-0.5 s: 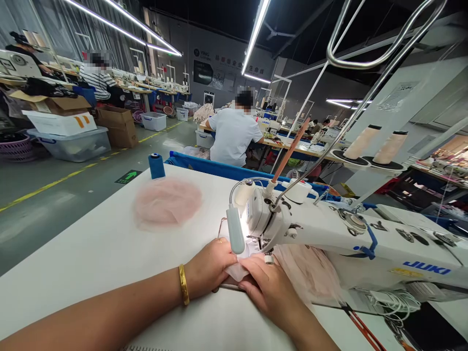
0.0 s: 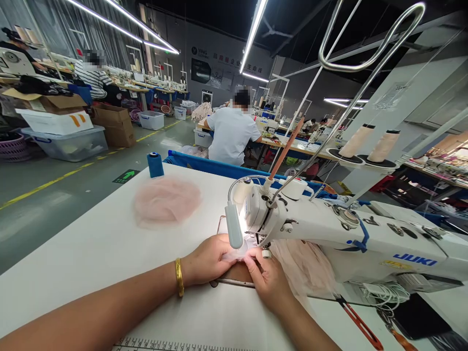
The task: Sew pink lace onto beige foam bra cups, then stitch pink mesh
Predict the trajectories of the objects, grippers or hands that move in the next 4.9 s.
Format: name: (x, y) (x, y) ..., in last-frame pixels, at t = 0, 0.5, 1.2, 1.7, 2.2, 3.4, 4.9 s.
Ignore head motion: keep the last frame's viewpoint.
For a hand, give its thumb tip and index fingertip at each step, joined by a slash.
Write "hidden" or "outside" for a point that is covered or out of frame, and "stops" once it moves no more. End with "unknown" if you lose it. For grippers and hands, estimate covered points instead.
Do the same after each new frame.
sheer pink mesh piece: (240, 254) (235, 265) (237, 259) (236, 255) (237, 251) (235, 271) (235, 262)
left hand: (238, 257)/(236, 266) (218, 267)/(220, 277) (220, 264)/(220, 275) (227, 253)/(222, 264) unknown
right hand: (249, 257)/(245, 267) (245, 276)/(236, 279) (247, 269)/(234, 268) (246, 262)/(236, 257) (245, 261)/(237, 246) (252, 275)/(235, 273) (250, 274)/(234, 272)

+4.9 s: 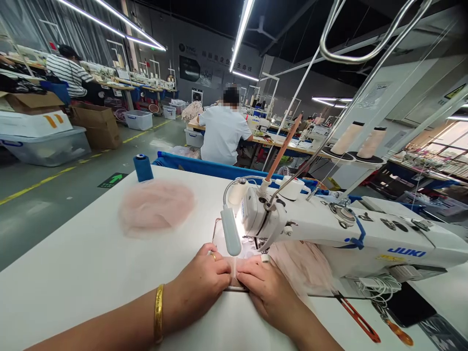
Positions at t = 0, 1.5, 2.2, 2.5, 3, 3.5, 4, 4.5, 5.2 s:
sheer pink mesh piece: (234, 270) (234, 258) (216, 254) (196, 280) (216, 309) (215, 312) (223, 310) stops
left hand: (222, 277)/(224, 291) (223, 261)/(226, 269) (212, 248)/(207, 259) (199, 266)/(198, 270) (216, 275)/(213, 274) (227, 273)/(220, 282) (232, 271)/(236, 279) (231, 275)/(224, 284) (236, 276)/(228, 278)
right hand: (251, 281)/(234, 281) (245, 265)/(233, 260) (238, 286)/(224, 283) (212, 291)/(200, 296) (231, 286)/(229, 296) (236, 276)/(235, 273) (238, 271)/(234, 276) (241, 272)/(239, 282) (237, 269)/(239, 279)

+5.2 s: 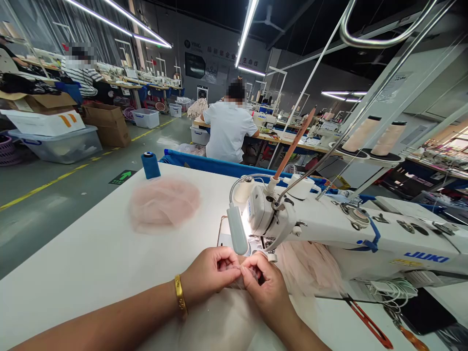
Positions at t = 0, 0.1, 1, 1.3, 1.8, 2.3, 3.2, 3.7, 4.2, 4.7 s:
sheer pink mesh piece: (233, 307) (232, 307) (233, 302) (230, 296) (225, 289) (239, 282) (242, 274) (239, 270) (238, 266) (238, 259)
left hand: (241, 274)/(233, 275) (241, 272)/(233, 276) (237, 270)/(231, 277) (232, 268)/(230, 269) (227, 265)/(228, 267) (234, 303)/(234, 285) (231, 275)/(230, 287) (226, 269)/(226, 283) (226, 268)/(225, 280) (234, 256)/(234, 260)
right hand: (243, 267)/(245, 277) (243, 267)/(245, 277) (247, 262)/(240, 267) (250, 263)/(239, 265) (251, 261)/(241, 259) (252, 278)/(240, 280) (255, 285)/(242, 293) (260, 281)/(242, 285) (259, 273)/(239, 272) (259, 270)/(238, 258)

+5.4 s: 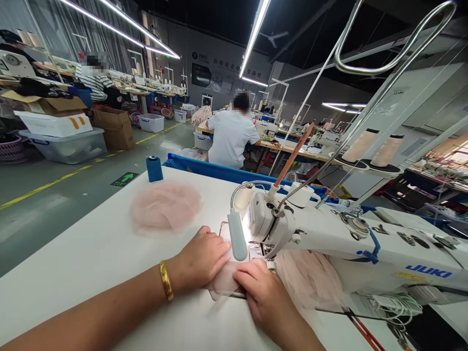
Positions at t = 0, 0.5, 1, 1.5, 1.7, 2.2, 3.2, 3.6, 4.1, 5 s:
sheer pink mesh piece: (228, 277) (237, 283) (240, 280) (241, 277) (241, 274) (239, 263) (187, 238) (107, 275) (158, 208) hidden
left hand: (226, 257)/(218, 265) (231, 281)/(227, 285) (227, 281)/(228, 288) (230, 278)/(227, 286) (229, 274)/(226, 282) (228, 269)/(226, 274) (192, 233)/(197, 234) (114, 232)/(117, 243) (147, 182)/(149, 184) (211, 343)/(229, 344)
right hand: (257, 281)/(238, 275) (253, 286)/(234, 283) (255, 283)/(239, 285) (258, 279)/(239, 272) (260, 280)/(239, 264) (256, 279)/(235, 274) (224, 316)/(203, 292) (126, 271)/(147, 261) (182, 204)/(191, 188) outside/(238, 335)

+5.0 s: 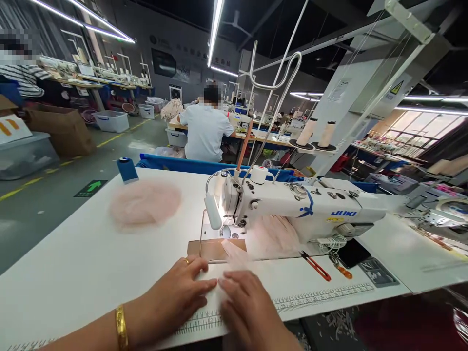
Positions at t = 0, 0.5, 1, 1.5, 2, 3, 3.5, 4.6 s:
sheer pink mesh piece: (228, 271) (211, 288) (218, 289) (214, 277) stops
left hand: (199, 291)/(213, 289) (184, 293)/(194, 299) (211, 272)/(206, 266) (211, 260)/(209, 255) (219, 249)/(218, 258) (217, 251)/(213, 249) stops
right hand: (226, 300)/(218, 279) (220, 289)/(219, 274) (246, 266)/(245, 278) (215, 253)/(219, 252) (217, 245)/(220, 249) stops

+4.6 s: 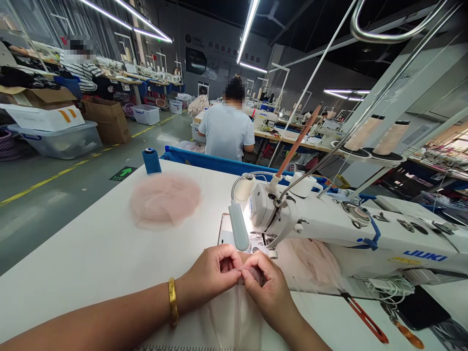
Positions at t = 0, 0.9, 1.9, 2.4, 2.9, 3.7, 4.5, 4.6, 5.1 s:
sheer pink mesh piece: (235, 310) (235, 309) (237, 299) (236, 298) (238, 299) (232, 304) (232, 306) (232, 307) (235, 302)
left hand: (242, 275)/(236, 273) (232, 264)/(230, 269) (234, 263)/(233, 270) (238, 260)/(232, 271) (244, 263)/(239, 272) (240, 268)/(239, 267) (243, 271)/(235, 268) (242, 272)/(235, 269) (233, 260)/(235, 273)
right hand: (245, 269)/(245, 277) (243, 264)/(246, 272) (248, 261)/(239, 261) (248, 264)/(242, 259) (249, 261)/(244, 269) (249, 263)/(243, 270) (248, 267)/(244, 273) (247, 266)/(246, 271) (245, 256)/(243, 257)

